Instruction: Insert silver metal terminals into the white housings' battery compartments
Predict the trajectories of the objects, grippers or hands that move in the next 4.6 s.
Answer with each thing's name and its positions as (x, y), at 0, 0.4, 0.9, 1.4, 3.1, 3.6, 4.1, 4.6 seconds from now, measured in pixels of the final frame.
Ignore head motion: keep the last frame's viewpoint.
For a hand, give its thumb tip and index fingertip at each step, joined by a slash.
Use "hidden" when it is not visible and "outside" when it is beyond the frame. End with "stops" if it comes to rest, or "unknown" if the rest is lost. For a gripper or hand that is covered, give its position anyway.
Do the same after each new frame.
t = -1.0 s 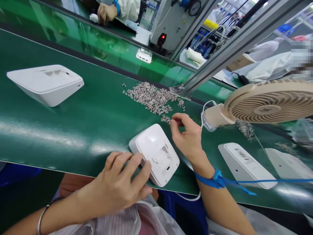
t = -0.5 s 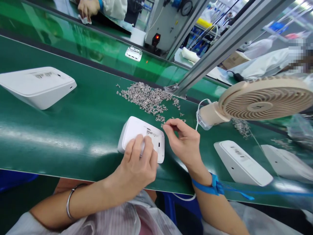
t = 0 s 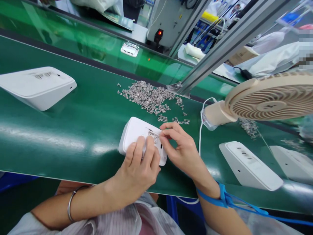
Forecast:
white plastic housing: (142, 140) (141, 140) (141, 139) (142, 139) (141, 140) (140, 139) (136, 143) (137, 152)
white plastic housing: (248, 166) (248, 166) (248, 166) (248, 166) (248, 166) (246, 170) (249, 174) (254, 184)
left hand: (160, 162)/(155, 146) (159, 163)/(156, 145) (162, 163)/(155, 146) (160, 163)/(155, 145) (159, 159)/(153, 139) (160, 158)/(151, 137) (156, 164)/(149, 142) (158, 173)/(152, 151)
right hand: (162, 135)/(159, 139) (158, 140)/(157, 143) (166, 135)/(161, 137) (166, 132)/(164, 138) (199, 137)/(208, 128) (229, 167)/(249, 162) unknown

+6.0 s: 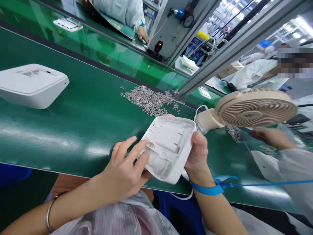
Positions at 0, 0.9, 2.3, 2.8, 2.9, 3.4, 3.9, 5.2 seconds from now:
white plastic housing: (168, 148) hidden (124, 134) (123, 134) (124, 134) (123, 132) (123, 134) (125, 136)
right hand: (195, 131)/(165, 118) (169, 113)/(167, 115) (163, 111)/(157, 111) (152, 126)/(149, 130) (141, 140)/(139, 145) (137, 147)/(139, 146) (143, 135)/(139, 137) (145, 135)/(137, 132)

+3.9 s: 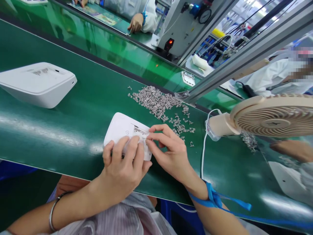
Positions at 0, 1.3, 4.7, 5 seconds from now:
white plastic housing: (128, 136) (130, 137) (83, 92) (83, 92)
white plastic housing: (289, 181) (289, 181) (264, 171) (245, 172)
left hand: (149, 158)/(141, 146) (149, 157)/(146, 141) unknown
right hand: (150, 139)/(146, 142) (152, 139)/(144, 136) (245, 169)/(264, 171) (232, 175)/(254, 175)

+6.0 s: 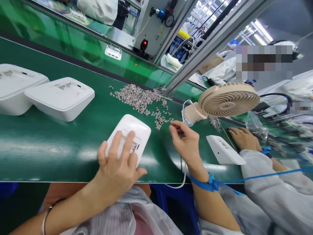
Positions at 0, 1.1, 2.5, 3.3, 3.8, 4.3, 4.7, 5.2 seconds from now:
white plastic housing: (128, 140) (133, 150) (133, 149) (134, 149) stops
left hand: (145, 167)/(131, 161) (159, 176)/(145, 151) (161, 173)/(150, 149) (161, 174)/(148, 150) (161, 176)/(150, 151) (158, 170)/(150, 149) (161, 178)/(149, 149) (158, 177)/(149, 149)
right hand: (170, 127)/(168, 125) (155, 149)/(153, 153) (156, 151)/(149, 150) (156, 150)/(151, 154) (162, 156)/(157, 152) (158, 160)/(153, 152) (183, 146)/(182, 139) (213, 151)/(233, 160)

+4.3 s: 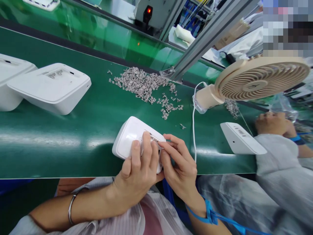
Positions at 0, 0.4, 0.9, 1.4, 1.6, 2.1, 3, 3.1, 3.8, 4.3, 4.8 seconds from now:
white plastic housing: (137, 142) (140, 143) (139, 143) (117, 120) (90, 115) stops
white plastic housing: (241, 139) (241, 139) (238, 139) (226, 147) (185, 152) (159, 141) (150, 139) stops
left hand: (163, 163)/(155, 141) (167, 171)/(153, 141) (163, 169)/(154, 141) (149, 145)/(141, 118) (167, 170)/(178, 150) (162, 161)/(149, 156) (164, 167)/(165, 150) (166, 167)/(165, 150) (167, 168)/(166, 150) (166, 168)/(166, 150) (165, 168)/(169, 151)
right hand: (164, 152)/(158, 144) (193, 136)/(193, 129) (226, 139)/(250, 148) (231, 152)/(233, 147) (191, 167)/(195, 145) (183, 124)/(179, 127) (175, 142)/(173, 143) (173, 143)/(171, 143) (173, 141)/(171, 144) stops

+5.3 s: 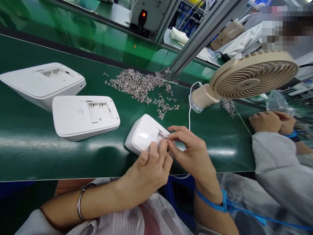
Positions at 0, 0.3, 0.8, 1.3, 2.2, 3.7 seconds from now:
white plastic housing: (147, 136) (148, 136) (149, 136) (148, 136) (147, 136) (97, 120)
left hand: (165, 164)/(166, 149) (167, 163)/(168, 146) (167, 163)/(168, 145) (166, 162)/(166, 146) (164, 164)/(166, 146) (99, 133)/(88, 104)
right hand: (170, 138)/(168, 142) (172, 139)/(168, 141) (172, 145)/(167, 140) (170, 146)/(164, 142) (172, 144)/(170, 139) (166, 148)/(164, 143)

